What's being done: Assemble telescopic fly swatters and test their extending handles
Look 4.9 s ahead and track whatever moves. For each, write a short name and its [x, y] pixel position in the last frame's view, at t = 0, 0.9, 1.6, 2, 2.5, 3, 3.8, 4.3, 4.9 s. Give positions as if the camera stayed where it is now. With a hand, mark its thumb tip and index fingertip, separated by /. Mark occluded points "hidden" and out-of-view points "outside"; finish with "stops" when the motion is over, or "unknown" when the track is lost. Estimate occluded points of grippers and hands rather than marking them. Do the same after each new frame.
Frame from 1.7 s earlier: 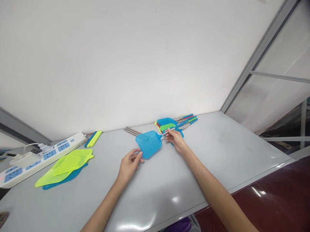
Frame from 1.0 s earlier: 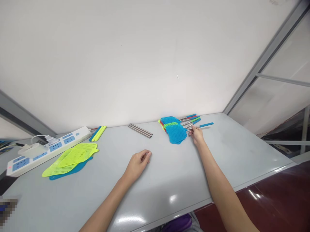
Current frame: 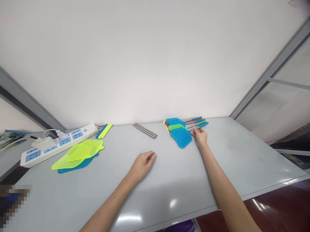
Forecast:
blue fly swatter: [184, 137] [179, 129] [183, 136] stops
lime green mesh swatter head: [86, 150] [86, 150] [86, 150] [83, 152] [98, 150] [121, 147] [126, 151] [128, 162] [128, 169]
left hand: [156, 155]/[157, 161] [155, 155]/[156, 162] [141, 149]/[145, 148] [115, 146]/[108, 141] [129, 150]/[123, 145] [137, 150]/[141, 145] [142, 151]/[144, 151] [145, 154]/[143, 154] [142, 154]/[140, 156]
right hand: [193, 128]/[196, 129] [193, 126]/[194, 128] [197, 131]/[198, 131] [198, 130]/[197, 128] [189, 129]/[186, 128] [165, 141]/[161, 137] [153, 141]/[150, 138] [149, 142]/[149, 138] [152, 139]/[152, 140]

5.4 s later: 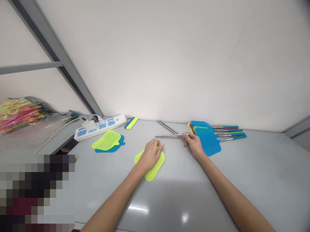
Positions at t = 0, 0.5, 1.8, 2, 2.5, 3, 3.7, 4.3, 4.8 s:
lime green mesh swatter head: [152, 164] [156, 168] [159, 167] [158, 169] [156, 171] [153, 171] [156, 169] [156, 169] [157, 172]
telescopic metal rod: [170, 137] [180, 140] [180, 142] [180, 142] [180, 144] stops
left hand: [163, 146]/[161, 150] [169, 151]/[166, 153] [170, 152]/[167, 154] [169, 152]/[167, 155] [170, 154]/[167, 158] [168, 156]/[164, 160] [170, 155]/[168, 160] [170, 155]/[168, 160] [170, 158]/[172, 155]
right hand: [185, 134]/[183, 136] [194, 130]/[192, 134] [195, 130]/[192, 134] [194, 130]/[191, 134] [192, 130]/[188, 134] [186, 133]/[182, 137] stops

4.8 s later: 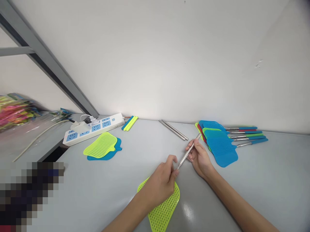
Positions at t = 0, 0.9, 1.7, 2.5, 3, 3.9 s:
lime green mesh swatter head: [161, 203] [159, 196] [165, 171] [168, 173] [168, 171] [163, 166]
telescopic metal rod: [189, 151] [189, 152] [200, 149] [202, 151] [203, 151] [199, 151]
left hand: [177, 172]/[179, 167] [173, 162]/[175, 158] [163, 154]/[165, 151] [166, 154]/[167, 153] [167, 154]/[167, 149] [143, 138]/[142, 134]
right hand: [197, 139]/[192, 146] [199, 142]/[192, 147] [211, 142]/[203, 145] [212, 144]/[205, 148] [214, 145]/[206, 149] [211, 145]/[202, 147]

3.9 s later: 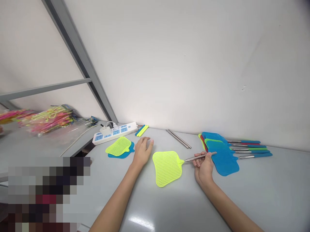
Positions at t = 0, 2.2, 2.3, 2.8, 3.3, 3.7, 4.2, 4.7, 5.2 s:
lime green mesh swatter head: [168, 168] [170, 185] [175, 193] [186, 207] [194, 211] [193, 213] [192, 214] [196, 209] [200, 213]
lime green handle grip: [144, 131] [148, 144] [159, 153] [183, 170] [188, 172] [188, 173] [189, 173] [187, 169] [189, 173]
left hand: [153, 141]/[153, 139] [154, 140]/[157, 135] [168, 151]/[170, 150] [192, 180]/[184, 188] [194, 177]/[189, 190] [194, 177]/[187, 189] [194, 177]/[186, 188] [193, 172]/[191, 188] [194, 177]/[195, 193]
right hand: [210, 152]/[203, 154] [207, 149]/[199, 150] [207, 149]/[198, 150] [205, 147]/[197, 150] [206, 142]/[200, 152] [206, 145]/[199, 156] [206, 147]/[199, 158] [197, 149]/[191, 148] [189, 151]/[199, 143]

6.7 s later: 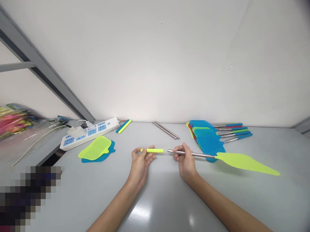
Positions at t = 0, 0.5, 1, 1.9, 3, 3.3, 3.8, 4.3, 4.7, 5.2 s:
lime green mesh swatter head: [245, 163] [243, 162] [242, 160] [240, 154] [217, 119] [210, 124] [204, 130] [202, 131] [200, 127] [194, 128]
telescopic metal rod: [191, 154] [190, 154] [190, 154] [192, 154] [189, 155] [186, 161] [185, 163] [183, 162] [182, 160] [187, 165]
lime green handle grip: [153, 150] [155, 152] [155, 149] [168, 155] [176, 175] [177, 175] [178, 174] [177, 173] [177, 170] [183, 180]
left hand: [147, 148]/[142, 150] [150, 149]/[145, 152] [150, 147]/[144, 147] [159, 151]/[164, 154] [180, 174]/[181, 183] [178, 175]/[176, 188] [180, 175]/[175, 189] [178, 172]/[175, 186] [177, 169]/[179, 184] [184, 175]/[187, 190]
right hand: [184, 144]/[175, 151] [182, 144]/[172, 152] [183, 144]/[173, 151] [181, 146]/[175, 146] [197, 127]/[197, 139] [191, 133]/[195, 148] [188, 138]/[192, 153] [187, 138]/[190, 153] [184, 136]/[186, 149] [192, 130]/[187, 144]

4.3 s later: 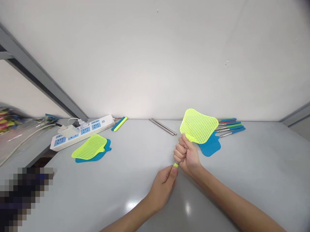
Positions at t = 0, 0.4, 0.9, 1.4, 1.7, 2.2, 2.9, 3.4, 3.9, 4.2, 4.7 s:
lime green mesh swatter head: [199, 126] [197, 122] [192, 123] [196, 124] [199, 123] [202, 118] [205, 119] [211, 122] [211, 124] [211, 124] [206, 120]
telescopic metal rod: [180, 157] [179, 155] [185, 160] [186, 168] [186, 169] [186, 165] [182, 168] [184, 162] [184, 161] [183, 162] [183, 165]
lime green handle grip: [175, 168] [175, 165] [181, 174] [180, 191] [178, 190] [176, 193] [175, 181] [177, 171] [176, 170] [176, 170] [178, 173]
left hand: [176, 167]/[173, 181] [175, 164]/[177, 178] [182, 169]/[185, 184] [177, 170]/[183, 200] [176, 170]/[182, 200] [181, 170]/[188, 189] [177, 177]/[176, 194] [181, 171]/[177, 184] [180, 171]/[178, 184] [180, 170]/[180, 184] [180, 173]/[183, 185]
right hand: [185, 133]/[187, 148] [181, 132]/[183, 144] [189, 125]/[185, 139] [194, 129]/[192, 149] [196, 130]/[194, 149] [193, 125]/[193, 147] [184, 133]/[195, 153] [186, 132]/[194, 151] [186, 133]/[193, 151] [184, 134]/[192, 152] [182, 138]/[184, 151]

